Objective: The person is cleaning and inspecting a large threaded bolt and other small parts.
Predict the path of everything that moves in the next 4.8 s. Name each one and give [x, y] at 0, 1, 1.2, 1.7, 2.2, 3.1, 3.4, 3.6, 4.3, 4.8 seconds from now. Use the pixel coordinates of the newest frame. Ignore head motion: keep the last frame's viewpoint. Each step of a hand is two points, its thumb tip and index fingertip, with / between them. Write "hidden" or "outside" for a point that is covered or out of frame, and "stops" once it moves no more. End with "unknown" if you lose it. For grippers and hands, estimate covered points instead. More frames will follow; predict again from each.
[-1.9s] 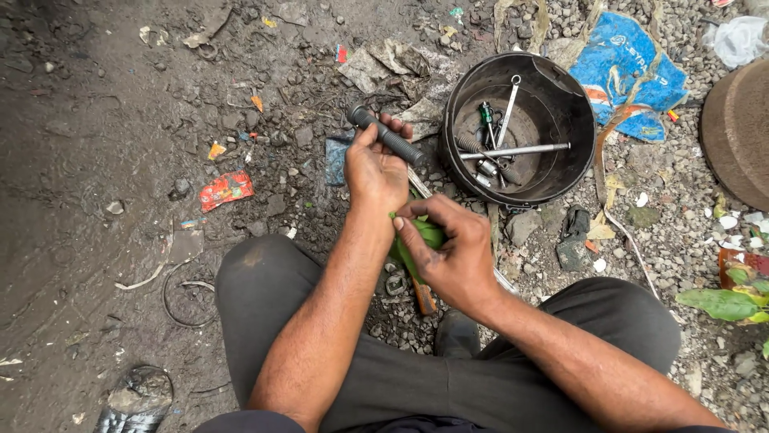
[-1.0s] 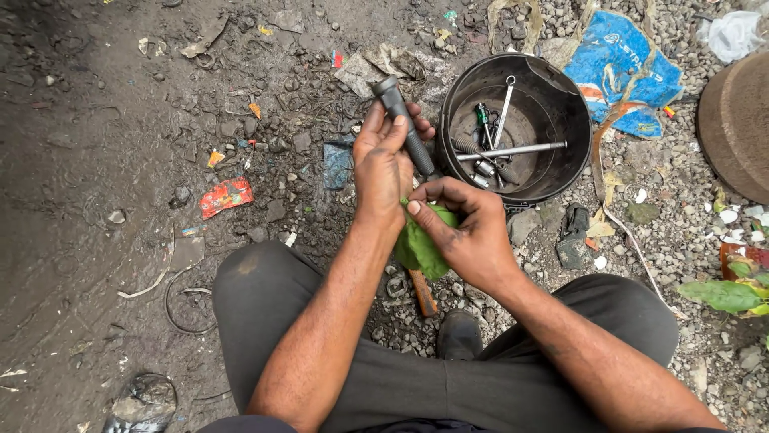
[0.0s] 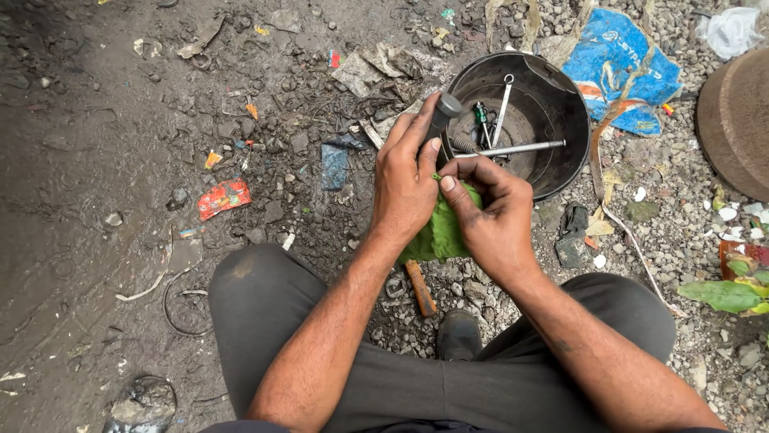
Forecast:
large dark threaded bolt: [439, 125] [423, 142] [408, 147] [410, 124] [439, 162] [472, 206] [463, 232] [472, 252] [378, 142] [460, 224]
green cloth rag: [441, 226] [570, 112] [506, 133] [511, 142] [481, 135] [480, 175] [480, 211] [485, 214] [416, 135] [428, 172]
left hand: [433, 142]/[436, 90] [421, 155]/[444, 119] [425, 154]/[441, 125] [412, 144]/[406, 108] [471, 152]/[453, 145] [503, 215]/[498, 183] [493, 244]/[490, 229] [492, 262]/[495, 238] [420, 131]/[414, 119] [471, 227]/[472, 200]
right hand: [442, 182]/[440, 176] [579, 109]/[542, 109] [528, 135]/[519, 119] [490, 158]/[492, 141] [460, 205]/[467, 186] [448, 194]/[491, 99] [459, 228]/[485, 112] [481, 220]/[489, 115] [442, 209]/[434, 149] [412, 229]/[401, 185]

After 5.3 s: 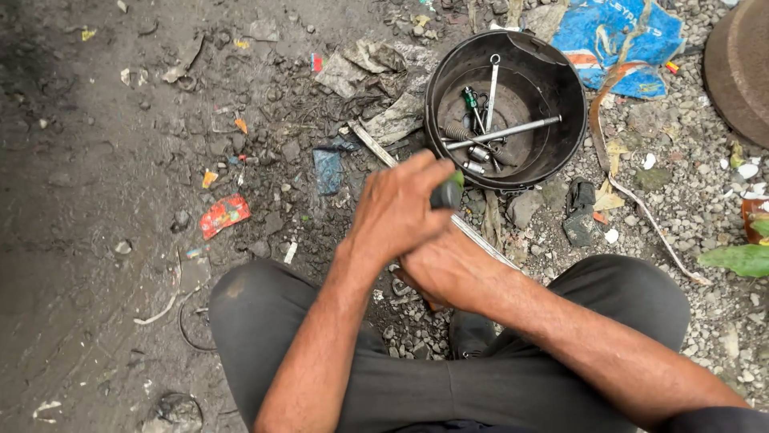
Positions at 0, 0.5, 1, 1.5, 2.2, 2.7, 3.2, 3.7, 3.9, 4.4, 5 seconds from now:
large dark threaded bolt: [443, 195] [407, 166] [428, 194] [390, 166] [439, 186] [388, 176] [414, 182] [420, 178] [399, 166] [344, 134] [377, 147]
green cloth rag: [455, 179] [419, 147] [434, 175] [386, 148] [462, 188] [417, 148] [455, 143] [449, 128] [388, 158] [373, 239] [422, 145]
left hand: [444, 206]/[449, 177] [403, 173]/[402, 138] [413, 201]/[422, 167] [371, 171]/[380, 147] [455, 201]/[463, 181] [376, 128]/[392, 124] [370, 123]/[437, 120] [364, 125]/[433, 112] [393, 151]/[434, 134] [239, 117]/[325, 90] [357, 112]/[387, 88]
right hand: [415, 254]/[407, 250] [406, 243]/[396, 217] [409, 232]/[399, 223] [411, 238]/[387, 208] [405, 255]/[398, 242] [449, 145]/[456, 123] [486, 121]/[474, 108] [465, 139]/[475, 97] [386, 194]/[399, 138] [389, 252]/[379, 241] [443, 155]/[434, 146]

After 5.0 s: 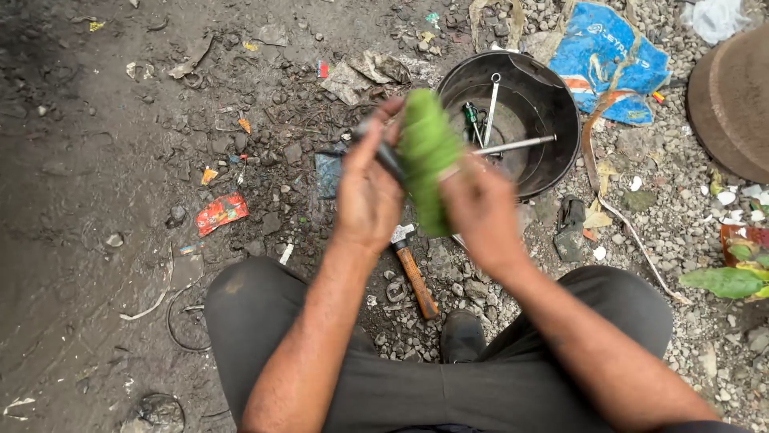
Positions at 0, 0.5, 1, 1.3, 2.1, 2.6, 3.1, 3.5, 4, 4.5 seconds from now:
large dark threaded bolt: [387, 156] [485, 118] [501, 117] [530, 105] [474, 146] [487, 124] [454, 140] [446, 163] [441, 158] [446, 150]
green cloth rag: [430, 156] [492, 163] [503, 163] [515, 154] [470, 167] [489, 169] [467, 180] [462, 191] [468, 181] [474, 179]
left hand: [371, 122]/[399, 101] [343, 123]/[432, 109] [468, 208]/[467, 173] [432, 190]/[427, 190] [457, 160]/[446, 147] [473, 191]/[475, 168] [422, 137]/[427, 112] [422, 133]/[452, 124] [418, 134]/[440, 128] [400, 136]/[444, 126]
right hand: [451, 168]/[442, 158] [489, 134]/[475, 142] [526, 127]/[503, 128] [543, 119]/[524, 108] [501, 135]/[467, 136] [503, 132]/[473, 130] [480, 142]/[452, 157] [467, 148]/[446, 169] [467, 144]/[449, 165] [475, 143]/[458, 162]

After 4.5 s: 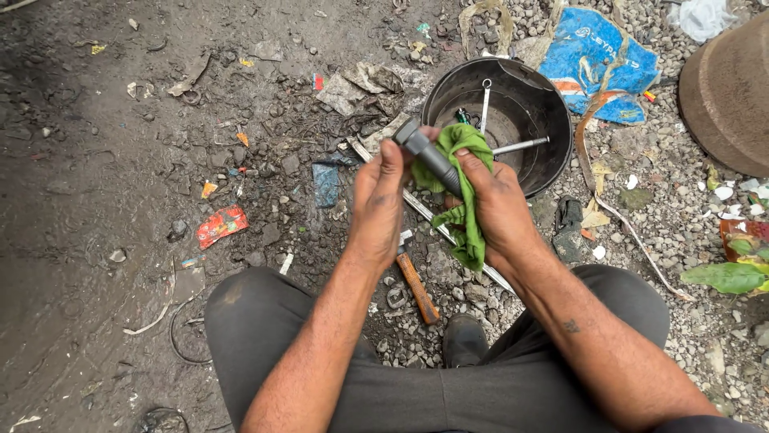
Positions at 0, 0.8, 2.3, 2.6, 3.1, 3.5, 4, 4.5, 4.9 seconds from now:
large dark threaded bolt: [433, 160] [398, 175] [434, 153] [471, 128] [470, 126] [423, 157] [390, 165] [399, 168] [417, 183]
green cloth rag: [463, 186] [441, 172] [469, 164] [502, 147] [495, 157] [462, 162] [484, 149] [434, 163] [442, 155]
left hand: [386, 148]/[430, 137] [405, 167]/[432, 135] [439, 191]/[403, 137] [450, 210]/[448, 150] [430, 195]/[435, 147] [411, 146]/[426, 135] [362, 134]/[393, 137] [368, 137]/[397, 140] [394, 152]/[417, 150]
right hand: [461, 152]/[446, 171] [438, 180]/[430, 183] [474, 162]/[459, 166] [503, 140]/[480, 146] [506, 130]/[485, 144] [462, 152]/[444, 166] [480, 154]/[507, 105] [462, 159]/[439, 140] [440, 165]/[464, 119]

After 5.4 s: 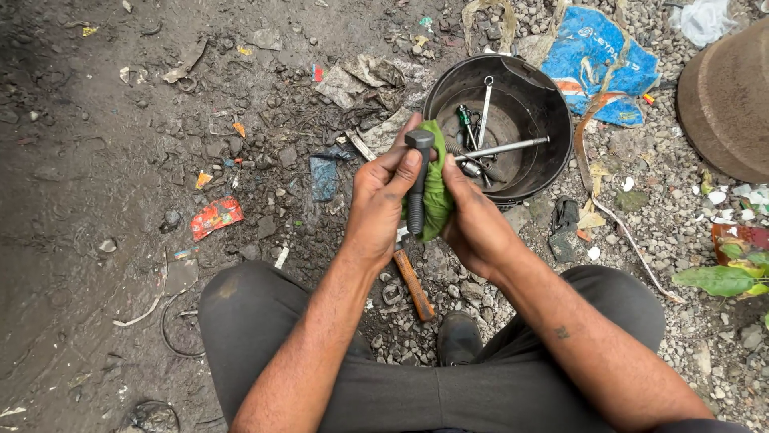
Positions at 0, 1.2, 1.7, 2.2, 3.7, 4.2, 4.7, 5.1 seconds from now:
large dark threaded bolt: [417, 183] [465, 163] [457, 173] [435, 175] [417, 188] [417, 187] [410, 186] [417, 188]
green cloth rag: [435, 183] [481, 162] [469, 166] [455, 173] [484, 165] [480, 164] [461, 177] [450, 194]
left hand: [414, 154]/[429, 134] [450, 191]/[437, 158] [438, 164]/[423, 144] [435, 171]/[436, 151] [450, 183]/[455, 178] [458, 190]/[458, 182] [450, 190]/[446, 178] [437, 194]/[428, 176]
right hand: [451, 161]/[418, 157] [487, 139]/[473, 127] [470, 147]/[464, 126] [444, 162]/[440, 148] [510, 120]/[494, 126] [497, 129]/[483, 132] [474, 149]/[451, 146] [452, 160]/[425, 155]

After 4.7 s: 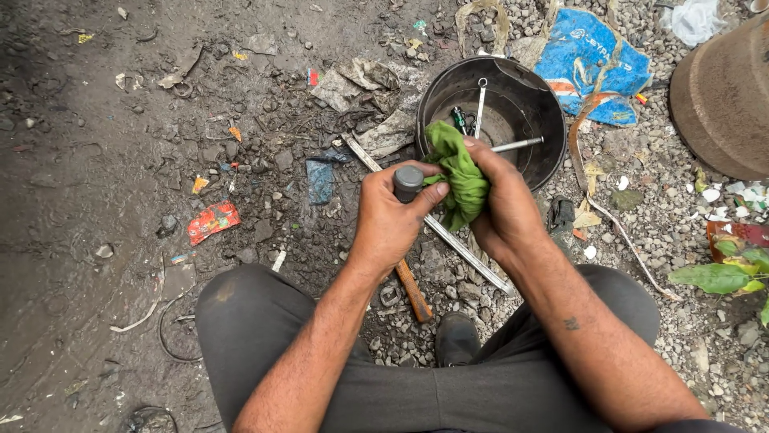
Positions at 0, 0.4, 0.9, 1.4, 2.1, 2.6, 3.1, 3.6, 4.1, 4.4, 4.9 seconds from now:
large dark threaded bolt: [406, 185] [414, 186] [430, 179] [415, 173] [441, 188] [430, 178] [411, 181] [416, 189] [423, 175] [414, 182] [410, 180]
green cloth rag: [458, 174] [447, 192] [486, 155] [431, 148] [470, 161] [489, 145] [449, 161] [458, 162] stops
left hand: [447, 188]/[443, 176] [433, 192]/[425, 174] [438, 190]/[436, 177] [427, 184]/[424, 170] [459, 197]/[451, 171] [450, 190]/[449, 164] [437, 187]/[434, 166] [439, 188]/[429, 180] [446, 183]/[426, 169] [447, 179]/[431, 164] [442, 184]/[438, 165]
right hand: [471, 146]/[448, 144] [449, 158]/[421, 154] [487, 129]/[475, 121] [443, 168]/[427, 118] [466, 145]/[462, 133] [501, 127]/[494, 94] [443, 176]/[452, 139] [431, 174]/[440, 145] [459, 145]/[455, 124] [494, 136]/[460, 123] [473, 144]/[468, 110]

